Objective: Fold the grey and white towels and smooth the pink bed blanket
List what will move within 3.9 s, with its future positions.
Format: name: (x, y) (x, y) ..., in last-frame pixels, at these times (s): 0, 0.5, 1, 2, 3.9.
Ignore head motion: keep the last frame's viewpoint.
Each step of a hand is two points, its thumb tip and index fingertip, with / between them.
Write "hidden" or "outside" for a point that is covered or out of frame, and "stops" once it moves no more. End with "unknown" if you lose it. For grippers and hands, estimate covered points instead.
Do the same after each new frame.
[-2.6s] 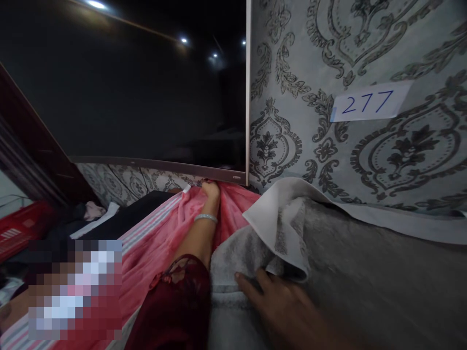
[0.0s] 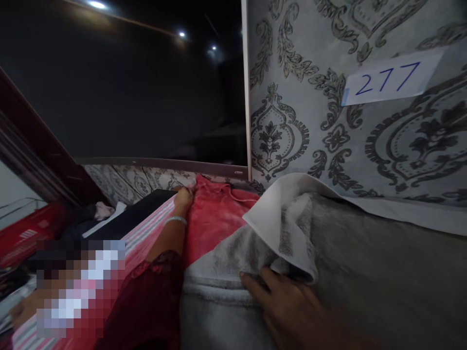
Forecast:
pink blanket with striped border: (208, 222) (195, 232) (174, 247) (106, 308) hidden
right hand: (270, 305)/(241, 277) (275, 303)/(242, 280) (272, 301)/(245, 283) (271, 295)/(249, 277) unknown

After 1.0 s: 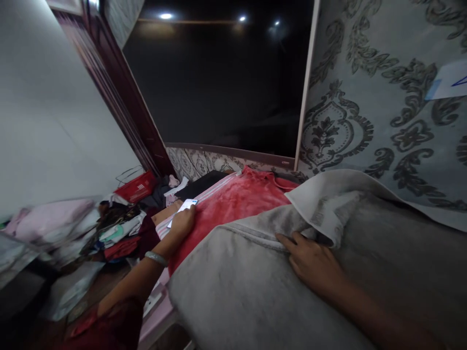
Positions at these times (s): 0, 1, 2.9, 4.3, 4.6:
pink blanket with striped border: (230, 204) (204, 217) hidden (217, 209) (222, 217)
right hand: (296, 254)/(277, 239) (296, 252)/(280, 238) (147, 302)/(145, 283) outside outside

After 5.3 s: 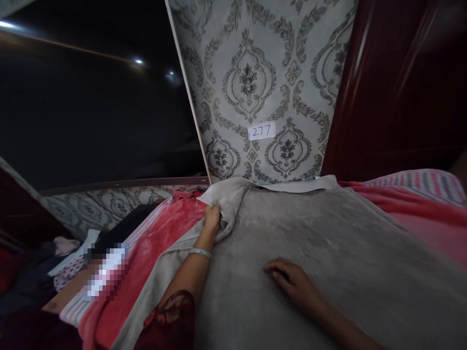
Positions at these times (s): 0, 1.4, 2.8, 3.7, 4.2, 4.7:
grey towel: hidden (266, 249) (282, 225) (269, 229) (263, 230) (267, 241)
right hand: (272, 273)/(264, 274) (262, 229)/(254, 222) (262, 228)/(254, 212) (261, 230)/(254, 214) (261, 230)/(254, 219) (261, 230)/(253, 221)

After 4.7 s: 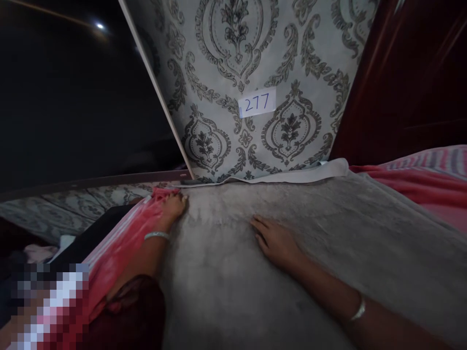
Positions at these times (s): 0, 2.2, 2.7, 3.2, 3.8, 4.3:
grey towel: (266, 248) (262, 275) (262, 287) (271, 276) (277, 260) (270, 259)
right hand: (259, 237)/(249, 224) outside unknown

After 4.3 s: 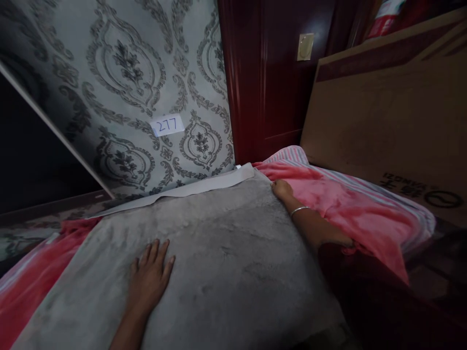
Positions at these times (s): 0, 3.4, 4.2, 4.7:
grey towel: (204, 253) (203, 274) (191, 249) (195, 255)
left hand: (169, 258)/(166, 242) (44, 303)/(52, 309) (40, 301)/(45, 314) (41, 307)/(48, 314)
right hand: (272, 183)/(273, 186) (291, 195)/(292, 199) (225, 181)/(222, 173) (190, 217)/(183, 216)

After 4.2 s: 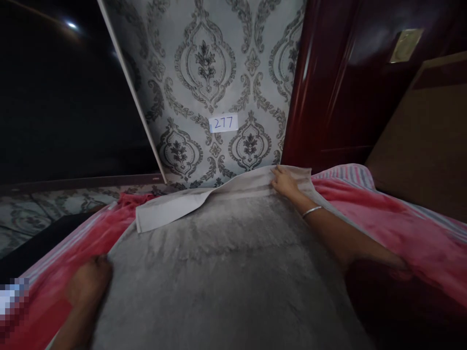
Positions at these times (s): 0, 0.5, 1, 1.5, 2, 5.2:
grey towel: (226, 248) (228, 255) (223, 252) (216, 256) (209, 253) (239, 271)
left hand: (104, 253)/(103, 264) (104, 257)/(105, 265) (104, 260)/(108, 265) stops
right hand: (270, 185)/(266, 176) (227, 214)/(220, 212) (188, 203)/(188, 190) (180, 190)/(183, 180) (164, 198)/(163, 194) (374, 241)/(362, 235)

